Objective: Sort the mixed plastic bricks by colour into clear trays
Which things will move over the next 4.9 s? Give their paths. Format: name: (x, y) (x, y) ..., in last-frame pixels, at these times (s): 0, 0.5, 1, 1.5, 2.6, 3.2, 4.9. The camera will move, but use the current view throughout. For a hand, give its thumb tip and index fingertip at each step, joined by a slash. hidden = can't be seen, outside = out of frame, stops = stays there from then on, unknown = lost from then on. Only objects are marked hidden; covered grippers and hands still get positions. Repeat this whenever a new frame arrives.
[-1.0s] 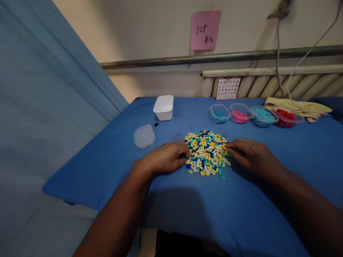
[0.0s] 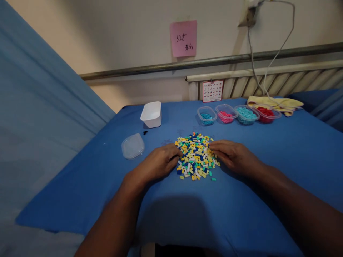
clear plastic tray: (133, 146) (133, 146) (133, 146) hidden (139, 146) (142, 140) (150, 146)
left hand: (179, 159)/(183, 161) (180, 151)/(184, 152) (174, 151)/(176, 148) (149, 138)/(148, 132) (141, 142)/(140, 134) (149, 135)/(140, 119) (145, 131)/(139, 122)
right hand: (215, 153)/(207, 151) (214, 155)/(208, 155) (216, 154)/(209, 154) (222, 143)/(218, 142) (220, 146)/(216, 145) (220, 145)/(215, 144) (226, 140)/(219, 137)

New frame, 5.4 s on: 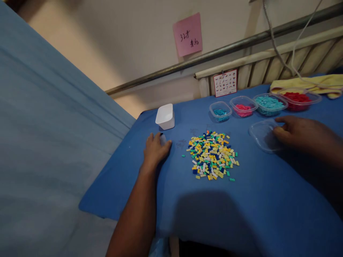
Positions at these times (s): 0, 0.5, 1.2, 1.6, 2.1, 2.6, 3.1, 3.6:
clear plastic tray: (162, 141) (153, 141) (150, 150) stops
clear plastic tray: (266, 136) (261, 134) (253, 132) (259, 134) stops
left hand: (168, 141)/(161, 134) (159, 144)/(154, 136) (226, 163)/(222, 144) (209, 150)/(209, 137) (191, 132)/(197, 132) (191, 132)/(196, 131) (196, 134)/(199, 133) (193, 134)/(197, 132)

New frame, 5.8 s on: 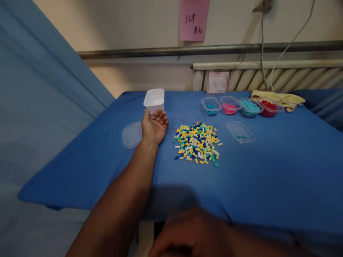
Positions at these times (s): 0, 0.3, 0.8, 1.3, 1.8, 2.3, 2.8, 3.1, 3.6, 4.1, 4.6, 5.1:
left hand: (146, 110)/(160, 110) (151, 109)/(164, 111) (156, 106)/(167, 109) (158, 107)/(168, 110) (162, 108)/(168, 109) (164, 109)/(168, 109) (164, 110)/(168, 109) (165, 110)/(168, 110) (164, 110)/(167, 111) (164, 111)/(168, 111) (167, 110)/(170, 112) (171, 111)/(173, 112)
right hand: (171, 232)/(162, 233) (216, 159)/(211, 160) (218, 155)/(211, 154) (214, 159)/(212, 163) (227, 144)/(222, 145) (244, 130)/(239, 128) (221, 154)/(216, 152) (214, 164)/(208, 163) (212, 165)/(212, 172) (225, 150)/(220, 154) (224, 141)/(218, 140) (219, 147)/(211, 147)

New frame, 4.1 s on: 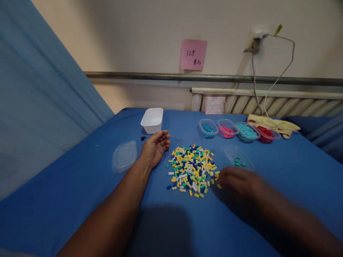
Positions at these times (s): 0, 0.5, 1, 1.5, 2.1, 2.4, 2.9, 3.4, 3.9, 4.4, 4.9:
left hand: (163, 132)/(167, 133) (166, 132)/(169, 133) (170, 133)/(172, 134) (198, 180)/(201, 185) (186, 161)/(189, 162) (178, 147)/(181, 147) stops
right hand: (226, 182)/(221, 186) (225, 170)/(219, 168) (220, 178)/(211, 177) (217, 185)/(214, 186) (213, 185)/(213, 188) (217, 180)/(210, 178) (216, 183)/(211, 186) (238, 159)/(236, 156) (243, 153)/(240, 150) (207, 182)/(199, 186) (213, 184)/(208, 184)

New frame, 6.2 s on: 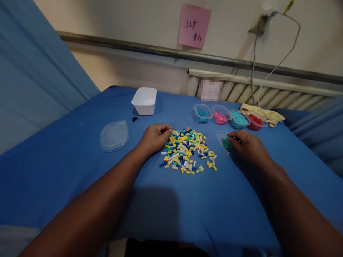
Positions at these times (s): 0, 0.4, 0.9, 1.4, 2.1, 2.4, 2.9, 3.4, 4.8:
right hand: (231, 139)/(227, 137) (203, 156)/(194, 149) (202, 158)/(195, 152) (191, 171)/(184, 152) (215, 178)/(200, 164) (217, 175)/(204, 170) (204, 142)/(198, 144) (201, 142)/(196, 142) (217, 135)/(214, 137)

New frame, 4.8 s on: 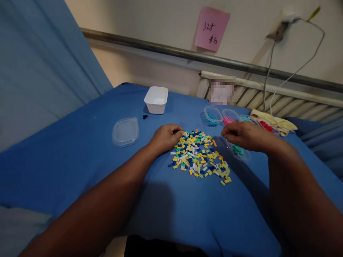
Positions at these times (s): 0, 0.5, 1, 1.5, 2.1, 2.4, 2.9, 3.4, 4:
right hand: (227, 138)/(223, 140) (220, 136)/(214, 136) (213, 135)/(206, 135) (211, 136)/(205, 135) (210, 142)/(202, 138) (213, 141)/(206, 137) (239, 138)/(234, 138) (203, 140)/(195, 138) (207, 140)/(201, 142)

